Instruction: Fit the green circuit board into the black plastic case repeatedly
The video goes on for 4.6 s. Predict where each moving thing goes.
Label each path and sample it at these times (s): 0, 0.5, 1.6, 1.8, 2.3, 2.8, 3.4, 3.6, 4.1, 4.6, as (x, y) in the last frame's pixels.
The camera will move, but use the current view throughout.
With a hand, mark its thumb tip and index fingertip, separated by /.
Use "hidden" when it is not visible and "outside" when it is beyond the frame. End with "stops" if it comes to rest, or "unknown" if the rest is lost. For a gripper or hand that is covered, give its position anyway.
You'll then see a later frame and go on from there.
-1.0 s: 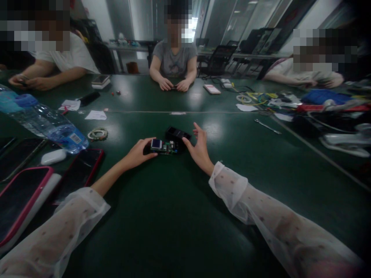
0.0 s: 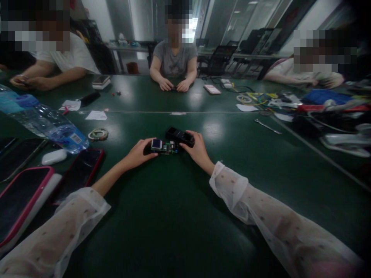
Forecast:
black plastic case: (180, 137) (183, 134) (169, 144) (165, 147) stops
right hand: (182, 144)/(186, 131) (184, 142)/(190, 131) (174, 153)/(173, 137) (172, 156)/(171, 141) stops

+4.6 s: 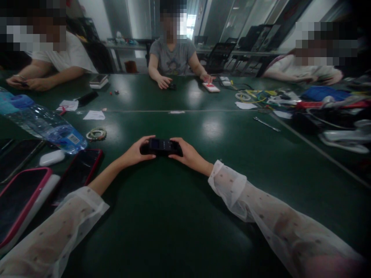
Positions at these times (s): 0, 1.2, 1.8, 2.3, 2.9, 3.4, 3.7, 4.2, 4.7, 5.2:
black plastic case: (164, 147) (173, 132) (178, 135) (178, 135) (178, 135) (182, 127) (170, 138) (166, 144) (163, 147) (162, 146)
right hand: (171, 157)/(170, 140) (177, 144)/(183, 129) (181, 143)/(186, 128) (181, 144)/(186, 128) (182, 144)/(184, 131) (184, 138)/(192, 125) (176, 148)/(180, 131) (173, 153)/(172, 136) (170, 157)/(169, 141) (170, 157)/(169, 140)

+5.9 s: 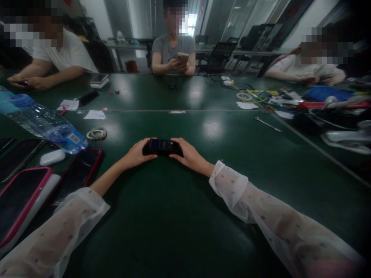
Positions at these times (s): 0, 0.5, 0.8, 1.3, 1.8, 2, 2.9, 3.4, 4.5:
black plastic case: (163, 147) (164, 147) (165, 147) (168, 144) (178, 129) (181, 130) (180, 135) (180, 135) (174, 133)
right hand: (172, 156)/(170, 140) (172, 156)/(170, 140) (172, 155)/(171, 140) (173, 153)/(173, 137) (182, 141)/(189, 127) (184, 139)/(190, 127) (182, 142)/(189, 129) (183, 142)/(188, 130) (180, 144)/(184, 129)

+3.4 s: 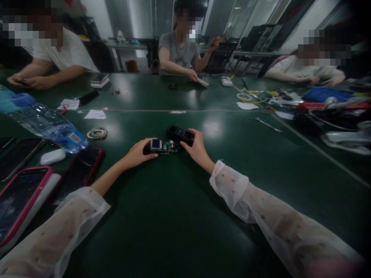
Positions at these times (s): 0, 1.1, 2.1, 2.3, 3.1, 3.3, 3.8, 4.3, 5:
black plastic case: (181, 135) (175, 133) (167, 144) (167, 144) (164, 150) stops
right hand: (183, 142)/(189, 130) (180, 144)/(184, 129) (173, 154)/(174, 138) (173, 154)/(174, 138) (172, 158)/(169, 143) stops

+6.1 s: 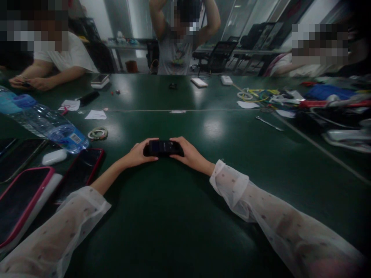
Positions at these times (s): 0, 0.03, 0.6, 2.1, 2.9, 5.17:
black plastic case: (165, 148) (165, 148) (167, 146) (185, 131) (182, 134) (182, 135)
left hand: (158, 159)/(159, 139) (158, 159)/(158, 139) (157, 157)/(158, 140) (158, 155)/(157, 144) (158, 155)/(156, 146) (151, 171)/(160, 170)
right hand: (172, 156)/(170, 140) (172, 156)/(170, 140) (172, 156)/(171, 139) (187, 139)/(194, 128) (186, 142)/(191, 130) (185, 142)/(190, 131)

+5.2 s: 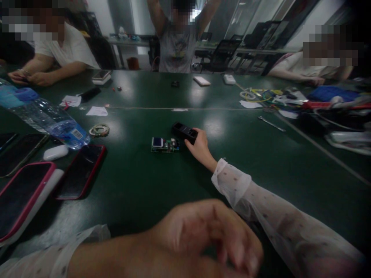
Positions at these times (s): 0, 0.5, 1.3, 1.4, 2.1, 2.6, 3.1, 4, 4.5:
black plastic case: (184, 133) (184, 132) (185, 131) (184, 127) (170, 140) (168, 142) (165, 145) stops
left hand: (154, 168)/(163, 168) (157, 145)/(154, 128) (158, 153)/(156, 142) (158, 153)/(156, 142) (158, 153)/(155, 140) (159, 154)/(155, 134) (159, 155)/(157, 134) (160, 158)/(159, 135) (160, 153)/(160, 136)
right hand: (188, 140)/(193, 129) (187, 140)/(193, 129) (188, 138)/(194, 126) (187, 137)/(195, 124) (177, 150)/(177, 133) (174, 153)/(175, 135) (172, 156)/(172, 139) (174, 157)/(171, 141) (174, 156)/(171, 142)

